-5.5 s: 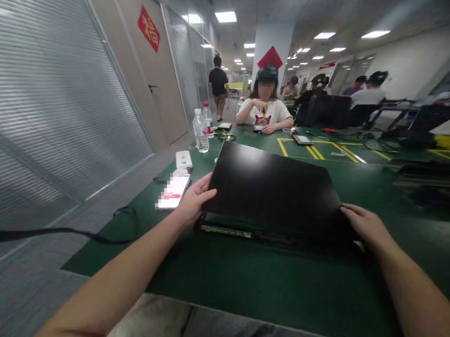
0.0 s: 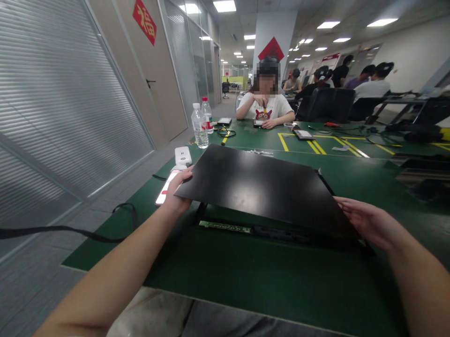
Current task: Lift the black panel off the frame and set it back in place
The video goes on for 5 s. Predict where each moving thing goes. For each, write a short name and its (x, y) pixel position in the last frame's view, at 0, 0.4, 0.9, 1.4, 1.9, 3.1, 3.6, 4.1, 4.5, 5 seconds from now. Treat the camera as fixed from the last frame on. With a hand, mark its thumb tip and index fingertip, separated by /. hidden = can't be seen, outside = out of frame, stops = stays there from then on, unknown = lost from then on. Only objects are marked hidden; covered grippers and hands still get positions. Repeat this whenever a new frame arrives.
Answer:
black flat panel: (262, 187) (259, 187) (269, 190) stops
left hand: (193, 174)/(200, 162) (195, 174)/(203, 162) (209, 181)/(215, 171) (213, 185)/(218, 173) (215, 186)/(220, 176) stops
right hand: (339, 208)/(331, 199) (340, 204)/(336, 194) (344, 201)/(344, 194) (346, 201)/(345, 197) (345, 201)/(345, 199) (344, 203)/(342, 202) stops

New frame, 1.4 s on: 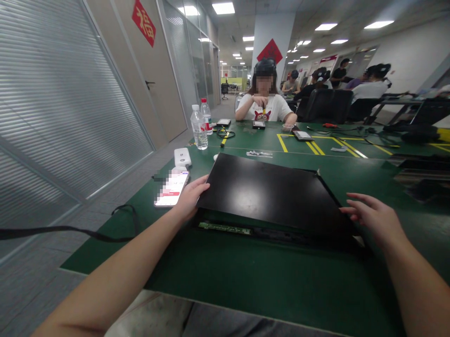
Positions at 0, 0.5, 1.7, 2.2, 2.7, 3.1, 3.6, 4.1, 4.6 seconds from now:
right hand: (344, 201)/(343, 197) (344, 202)/(343, 199) (343, 204)/(341, 203) stops

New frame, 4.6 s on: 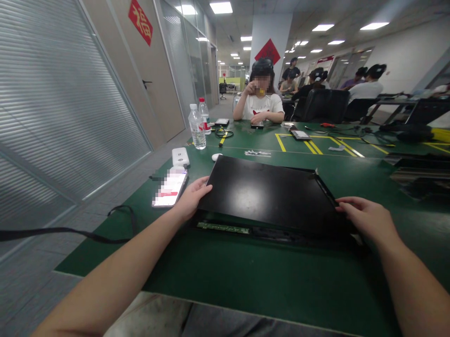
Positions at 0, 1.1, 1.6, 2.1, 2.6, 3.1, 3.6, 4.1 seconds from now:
left hand: (216, 188)/(216, 178) (213, 193)/(215, 187) (213, 195)/(214, 189) (213, 197)/(215, 191) (213, 197)/(214, 192) (214, 198)/(215, 192) (217, 204)/(219, 191) (219, 220)/(227, 207)

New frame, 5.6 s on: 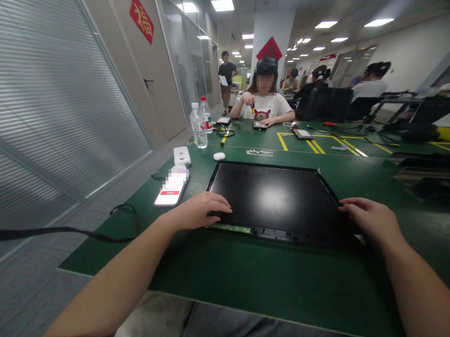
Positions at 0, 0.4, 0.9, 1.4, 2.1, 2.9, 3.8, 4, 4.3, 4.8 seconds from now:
black flat panel: (273, 199) (273, 199) (273, 199) (273, 199) (273, 199) (274, 193) (275, 193) (274, 193) (274, 192) (274, 182)
left hand: (219, 218)/(232, 215) (209, 193)/(212, 191) (205, 195)/(212, 194) (206, 196)/(213, 195) (208, 193)/(208, 193) (213, 186)/(214, 178) (218, 189)/(219, 178) (216, 188)/(219, 179) (220, 188)/(218, 177) (213, 179)/(213, 165)
right hand: (346, 206)/(340, 206) (345, 205)/(339, 204) (345, 206)/(339, 204) (344, 206)/(340, 205) (348, 205)/(347, 206) (342, 209)/(342, 209) (343, 209)/(342, 209) (343, 209)/(342, 209) (342, 208)/(340, 207) (348, 196)/(344, 196)

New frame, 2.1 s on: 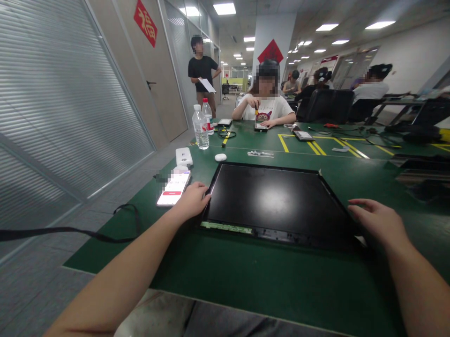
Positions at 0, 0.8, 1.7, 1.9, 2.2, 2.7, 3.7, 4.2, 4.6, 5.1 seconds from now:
black flat panel: (275, 201) (275, 194) (276, 194) (275, 195) (275, 193) (275, 183) (376, 183) (377, 188) (378, 192) (370, 190)
left hand: (209, 194)/(209, 193) (215, 187)/(216, 179) (219, 190)/(220, 179) (218, 188)/(220, 180) (221, 189)/(219, 178) (215, 179)/(214, 167) (224, 205)/(228, 196) stops
right hand: (349, 206)/(348, 207) (343, 210)/(344, 211) (345, 211)/(344, 211) (344, 211)/(343, 211) (343, 210)/(342, 209) (349, 197)/(346, 197) (418, 203)/(420, 198) unknown

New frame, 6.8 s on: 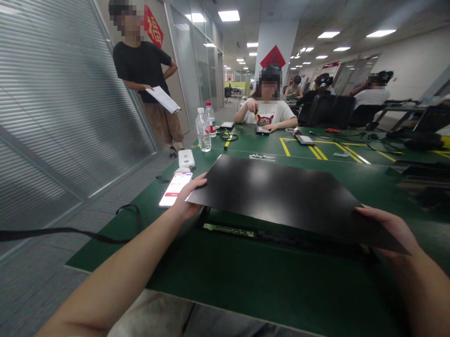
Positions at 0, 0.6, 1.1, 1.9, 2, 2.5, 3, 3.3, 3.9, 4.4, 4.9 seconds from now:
black flat panel: (281, 191) (264, 190) (270, 193) (273, 196) stops
left hand: (210, 181)/(218, 168) (205, 179)/(210, 164) (213, 183)/(217, 169) (217, 186)/(221, 173) (217, 187)/(221, 174) (218, 188)/(222, 176) (219, 188)/(222, 179) (219, 187)/(222, 178) (218, 186)/(221, 177) stops
right hand: (352, 212)/(346, 204) (347, 210)/(343, 196) (348, 210)/(347, 199) (349, 210)/(349, 201) (349, 210)/(349, 201) (349, 209)/(349, 201) (347, 207)/(347, 203) (346, 207)/(346, 202) (352, 208)/(353, 204) stops

